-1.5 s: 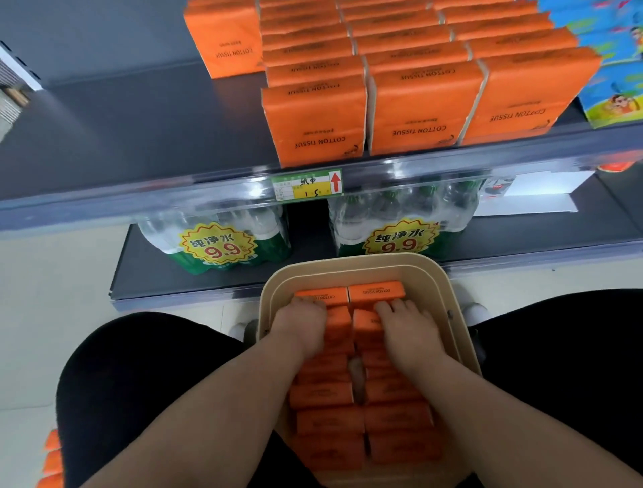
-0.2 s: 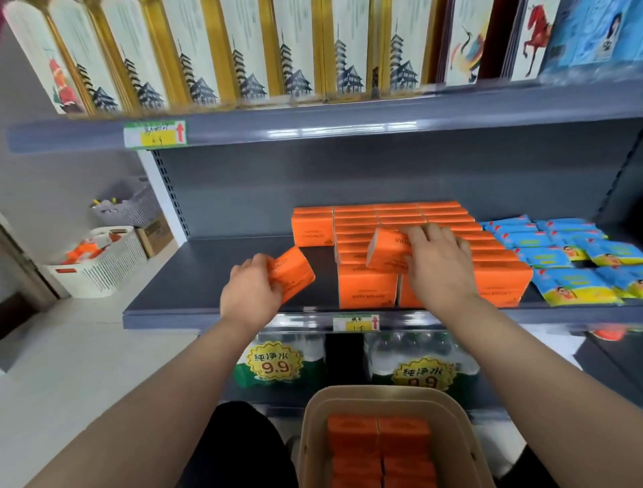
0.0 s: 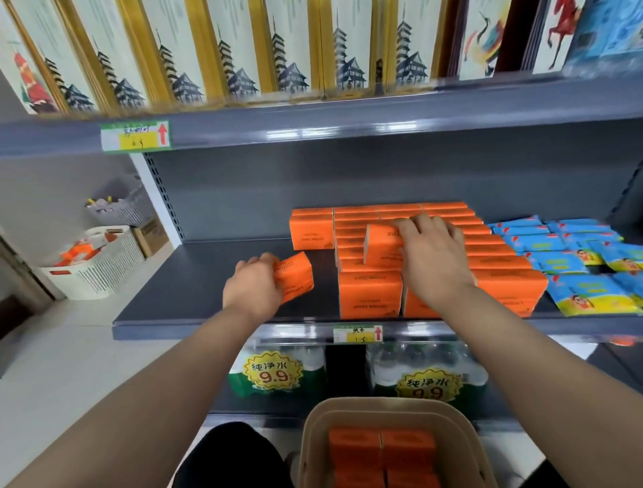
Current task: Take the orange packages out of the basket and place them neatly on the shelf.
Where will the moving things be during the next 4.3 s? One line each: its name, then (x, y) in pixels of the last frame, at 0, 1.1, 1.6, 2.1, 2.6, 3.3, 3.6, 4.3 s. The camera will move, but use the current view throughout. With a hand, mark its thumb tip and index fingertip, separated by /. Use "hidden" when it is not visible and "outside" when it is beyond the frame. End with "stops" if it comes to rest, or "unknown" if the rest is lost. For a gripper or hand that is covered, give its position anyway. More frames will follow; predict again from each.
orange tissue pack: (288, 279) (316, 238) (309, 229) stops
orange tissue pack: (394, 247) (387, 234) (366, 219) (300, 234) (309, 249) stops
left hand: (271, 277)/(273, 259) (298, 235)/(310, 217) (288, 273)/(290, 259) (272, 300)/(270, 284) (268, 281)/(267, 270) (306, 317)/(311, 306) (351, 416)/(360, 399) outside
right hand: (415, 253)/(398, 219) (401, 237)/(387, 207) (378, 219)/(369, 193) (302, 223)/(290, 208) (318, 238)/(301, 224) (362, 308)/(348, 285) (410, 435)/(393, 409) outside

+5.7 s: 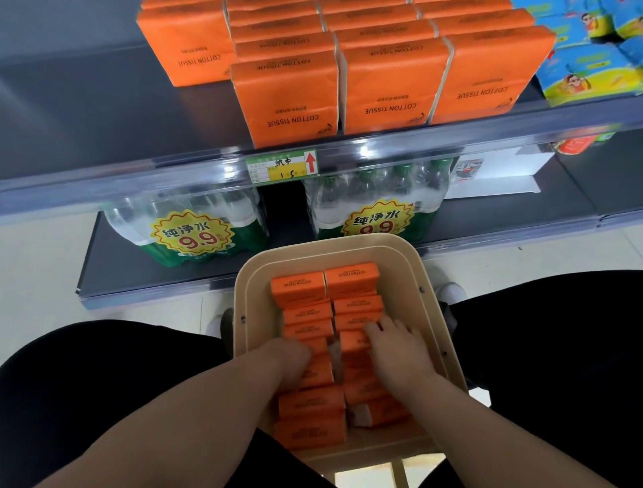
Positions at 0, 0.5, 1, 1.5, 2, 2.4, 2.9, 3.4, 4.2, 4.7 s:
orange tissue pack: (304, 349) (304, 348) (304, 328) (276, 225) (157, 64) (181, 67) (188, 52) (187, 44) (184, 30) (184, 30)
orange tissue pack: (365, 342) (365, 339) (359, 320) (363, 219) outside outside outside (163, 53) (193, 74) (193, 74)
left hand: (303, 374)/(309, 363) (302, 370)/(306, 359) (294, 335)/(296, 316) (251, 237)/(249, 206) (101, 53)/(111, 21) (142, 52)/(158, 27) (116, 51)/(119, 8) (143, 171)/(140, 137) (157, 150)/(176, 127) (297, 311)/(308, 296)
right hand: (370, 339)/(362, 324) (372, 336)/(363, 323) (367, 323)/(358, 310) (384, 230)/(368, 192) outside outside outside (183, 43)/outside (215, 108)/(174, 55) (358, 303)/(340, 280)

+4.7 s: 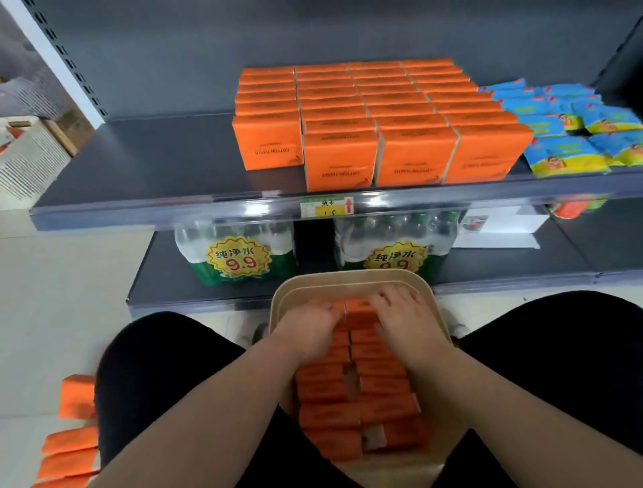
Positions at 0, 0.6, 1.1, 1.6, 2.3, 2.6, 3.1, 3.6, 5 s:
orange tissue pack: hidden (328, 371) (326, 370) (327, 370) (333, 340) (320, 272) (266, 139) (276, 153) (266, 133)
orange tissue pack: hidden (386, 383) (383, 375) (385, 371) (379, 341) (385, 272) (376, 224) (353, 238) (268, 166)
left hand: (329, 325)/(338, 315) (318, 377)/(321, 370) (324, 395)/(327, 389) (327, 408)/(327, 395) (324, 345)/(332, 322) (305, 279)/(307, 260) (235, 143)/(232, 118) (244, 149)/(250, 124) (233, 208)/(235, 166)
right hand: (381, 322)/(367, 302) (383, 388)/(373, 377) (393, 373)/(381, 360) (398, 370)/(387, 356) (394, 339)/(383, 326) (403, 276)/(388, 249) (400, 228)/(375, 196) (371, 233)/(350, 203) (283, 153)/(249, 129)

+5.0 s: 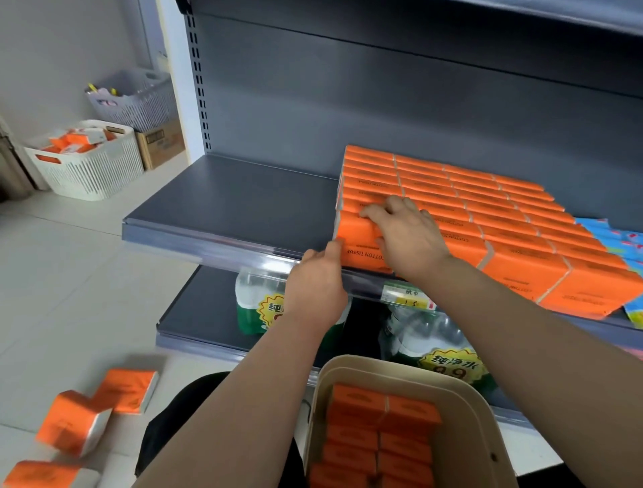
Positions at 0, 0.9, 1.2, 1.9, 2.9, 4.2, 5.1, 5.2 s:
orange tissue pack: (359, 405) (359, 405) (359, 405) (359, 405) (270, 384) (278, 396) (265, 198) (272, 193)
orange tissue pack: (413, 417) (413, 417) (413, 417) (413, 417) (319, 410) (329, 412) (384, 187) (389, 177)
beige plastic basket: (404, 435) outside (375, 487) (292, 461) (309, 398) stops
left hand: (326, 275)/(339, 235) (329, 420)/(331, 385) (301, 416)/(312, 377) (229, 369)/(258, 349) (247, 400)/(252, 396) (267, 395)/(276, 375) (243, 182)/(250, 169) (252, 176)/(260, 165)
right hand: (388, 235)/(362, 204) (448, 449)/(449, 420) (423, 467)/(417, 433) (315, 388)/(309, 370) (322, 402)/(317, 389) (336, 410)/(333, 387) (401, 176)/(389, 146) (406, 164)/(394, 135)

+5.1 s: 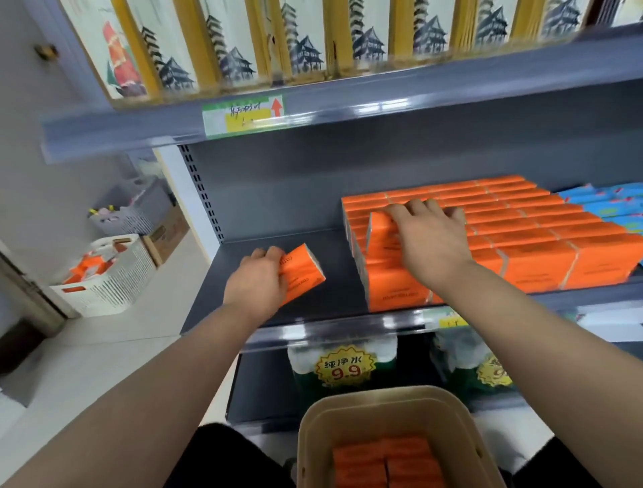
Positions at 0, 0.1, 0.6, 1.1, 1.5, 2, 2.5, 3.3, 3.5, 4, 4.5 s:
orange tissue pack: (296, 274) (298, 265) (316, 216) (323, 218) (321, 212) (319, 205) stops
orange tissue pack: (395, 234) (394, 222) (387, 206) (376, 201) (309, 213) (319, 225) stops
left hand: (280, 272)/(280, 257) (282, 261)/(284, 248) (304, 207)/(309, 199) (299, 210)/(303, 190) (258, 221)/(263, 199) (285, 236)/(292, 221) (290, 245)/(299, 233) (343, 487)/(341, 487) (349, 485)/outside outside outside
right hand: (411, 229)/(392, 206) (410, 215)/(389, 193) (401, 199)/(375, 175) (388, 193)/(364, 170) (313, 205)/(300, 190) (325, 215)/(310, 197) (339, 239)/(328, 218) outside/(423, 480) outside outside/(416, 487) (422, 487)/(414, 487)

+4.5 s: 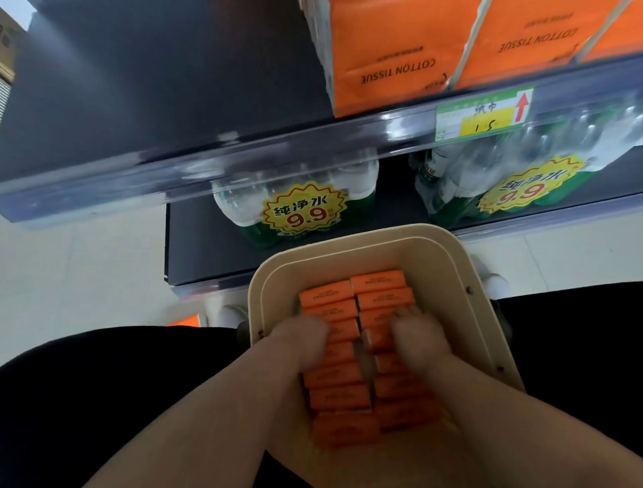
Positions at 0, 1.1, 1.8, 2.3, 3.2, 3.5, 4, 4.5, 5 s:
orange tissue pack: (335, 331) (337, 335) (330, 301) (332, 300) (310, 208) (208, 32) outside outside hidden
orange tissue pack: (390, 337) (384, 313) (382, 307) (382, 308) (461, 218) outside outside outside outside
left hand: (321, 339)/(323, 339) (330, 322)/(329, 331) (316, 308)/(316, 308) (313, 308)/(315, 290) (259, 261)/(275, 184) (95, 60)/outside outside outside outside
right hand: (397, 324)/(388, 322) (393, 333)/(391, 311) (383, 319)/(384, 292) (377, 321)/(379, 291) (497, 236)/(492, 145) outside outside outside outside

